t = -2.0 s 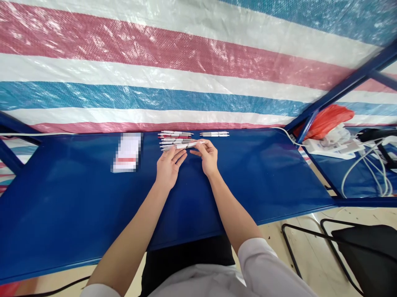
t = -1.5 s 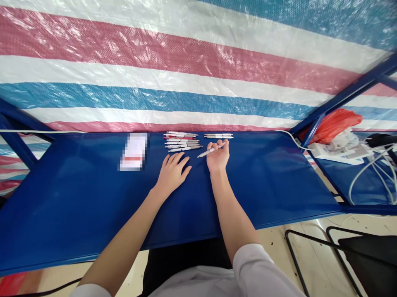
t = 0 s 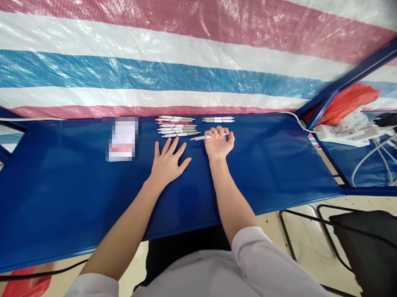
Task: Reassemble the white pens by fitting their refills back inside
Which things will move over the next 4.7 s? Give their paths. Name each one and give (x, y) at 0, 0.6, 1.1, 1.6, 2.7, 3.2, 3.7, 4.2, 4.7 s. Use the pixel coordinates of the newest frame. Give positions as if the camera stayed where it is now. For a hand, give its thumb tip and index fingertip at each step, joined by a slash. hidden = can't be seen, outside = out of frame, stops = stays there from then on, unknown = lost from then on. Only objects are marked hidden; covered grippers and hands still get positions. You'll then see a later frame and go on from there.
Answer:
white pen with grey grip: (208, 137) (208, 136) (208, 136) (205, 136) (208, 136) (207, 140) (209, 142) (197, 145) (207, 137)
left hand: (189, 158)/(186, 144) (189, 157)/(188, 144) (189, 157)/(188, 145) (189, 157)/(188, 145) (189, 157)/(188, 145) (187, 151)/(186, 140) (191, 147)/(194, 144) (188, 147)/(189, 146) (191, 150)/(191, 140)
right hand: (230, 130)/(228, 136) (229, 130)/(226, 136) (231, 129)/(227, 135) (227, 129)/(224, 135) (231, 128)/(225, 135) (234, 130)/(225, 138) (230, 128)/(221, 132) (197, 149)/(189, 145) (211, 139)/(204, 138)

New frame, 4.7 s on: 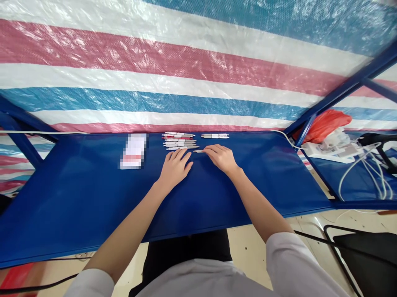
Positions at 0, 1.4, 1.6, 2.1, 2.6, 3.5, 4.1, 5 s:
white pen with grey grip: (205, 151) (211, 138) (211, 138) (216, 139) stops
white pen barrel: (182, 148) (182, 148) (182, 148) (182, 148) (182, 148) (186, 147) (187, 149) (188, 156)
left hand: (191, 161)/(191, 153) (194, 164)/(193, 155) (194, 164)/(193, 155) (184, 165)/(183, 156) (178, 166)/(179, 157) (183, 151)/(188, 149) (184, 151)/(188, 148) (191, 158)/(191, 158)
right hand: (207, 153)/(202, 151) (213, 138)/(208, 138) (213, 139)/(207, 138) (196, 154)/(194, 148) (189, 165)/(188, 156) (190, 163)/(189, 156) (193, 158)/(191, 151) (193, 140)/(195, 140)

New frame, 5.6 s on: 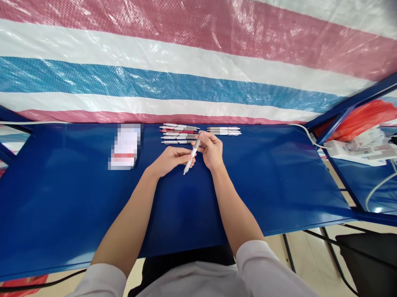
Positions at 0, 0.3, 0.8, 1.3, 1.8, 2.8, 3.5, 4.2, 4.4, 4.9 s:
left hand: (193, 157)/(196, 157) (195, 155)/(196, 151) (195, 155)/(195, 148) (194, 152)/(195, 146) (192, 151)/(196, 151) (193, 151)/(196, 154) (194, 153)/(195, 150) stops

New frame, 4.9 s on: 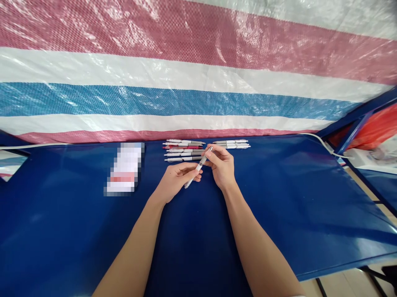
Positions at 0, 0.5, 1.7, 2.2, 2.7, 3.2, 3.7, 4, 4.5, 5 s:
white pen barrel: (197, 169) (195, 174) (190, 174) (178, 169) (178, 170) (181, 171) (181, 171) (190, 169) (195, 170) (194, 172)
grey pen grip section: (205, 158) (206, 156) (215, 149) (192, 161) (193, 162) (195, 162) (199, 166) stops
black pen refill: hidden hidden (196, 157) (174, 146) (176, 148) (180, 148) (186, 151) (198, 162) (201, 164) (203, 164)
left hand: (200, 171)/(202, 167) (198, 171)/(203, 168) (193, 168)/(196, 162) (178, 162)/(179, 153) (178, 162)/(178, 154) (182, 165)/(183, 155) (183, 165)/(184, 156) (192, 170)/(195, 161) (196, 173)/(199, 165) (198, 176)/(201, 165)
right hand: (205, 153)/(208, 147) (210, 151)/(208, 144) (221, 143)/(222, 138) (194, 166)/(186, 165) (198, 163)/(195, 167) (201, 162)/(197, 165) (199, 159)/(199, 152) (205, 161)/(205, 152) (204, 164)/(204, 160) (208, 162)/(205, 156)

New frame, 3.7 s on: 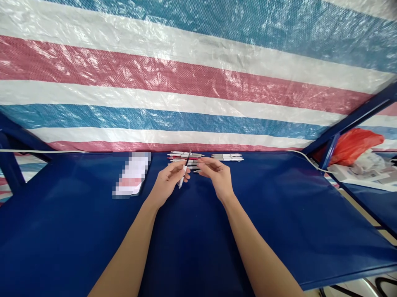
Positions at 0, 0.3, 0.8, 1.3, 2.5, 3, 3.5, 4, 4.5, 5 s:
white pen barrel: (184, 175) (192, 173) (195, 175) (195, 177) (191, 174) (191, 174) (197, 182) (190, 174) (187, 172) (186, 173)
black pen refill: (189, 158) (198, 167) (201, 170) (203, 170) (206, 173) stops
left hand: (186, 169)/(187, 163) (193, 174)/(196, 168) (197, 177)/(199, 172) (198, 180)/(200, 172) (194, 171)/(192, 168) (196, 175)/(190, 176) (200, 181)/(200, 184) (194, 173)/(188, 173) (190, 168)/(185, 167) (190, 167)/(186, 164)
right hand: (200, 164)/(200, 159) (204, 166)/(204, 160) (203, 168)/(203, 166) (206, 167)/(204, 163) (211, 162)/(208, 158) (211, 162)/(208, 158) (210, 162)/(207, 159) (211, 161)/(208, 159) (210, 162)/(208, 159) (208, 170)/(203, 169)

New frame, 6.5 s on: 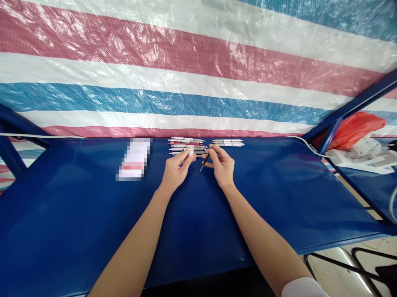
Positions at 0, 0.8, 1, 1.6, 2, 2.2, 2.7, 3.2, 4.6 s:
white pen barrel: (190, 154) (194, 161) (194, 163) (192, 157) (187, 159) (187, 160) (187, 158) stops
grey pen grip section: (200, 157) (200, 157) (200, 157) (200, 157) (200, 157) (199, 156) (201, 157) (200, 158) (208, 142)
black pen refill: (205, 160) (203, 145) (199, 149) (195, 148) (189, 141) (190, 142) (190, 141) (193, 142) (191, 148)
left hand: (194, 157)/(195, 148) (197, 160)/(201, 162) (197, 161)/(200, 161) (193, 159)/(196, 155) (190, 155)/(190, 151) stops
right hand: (211, 150)/(209, 146) (212, 134)/(210, 132) (202, 140)/(201, 138) (196, 141)/(196, 140) (202, 149)/(199, 147) (206, 156)/(201, 156) (208, 153)/(203, 156) (205, 156)/(204, 159) (208, 140)/(209, 136)

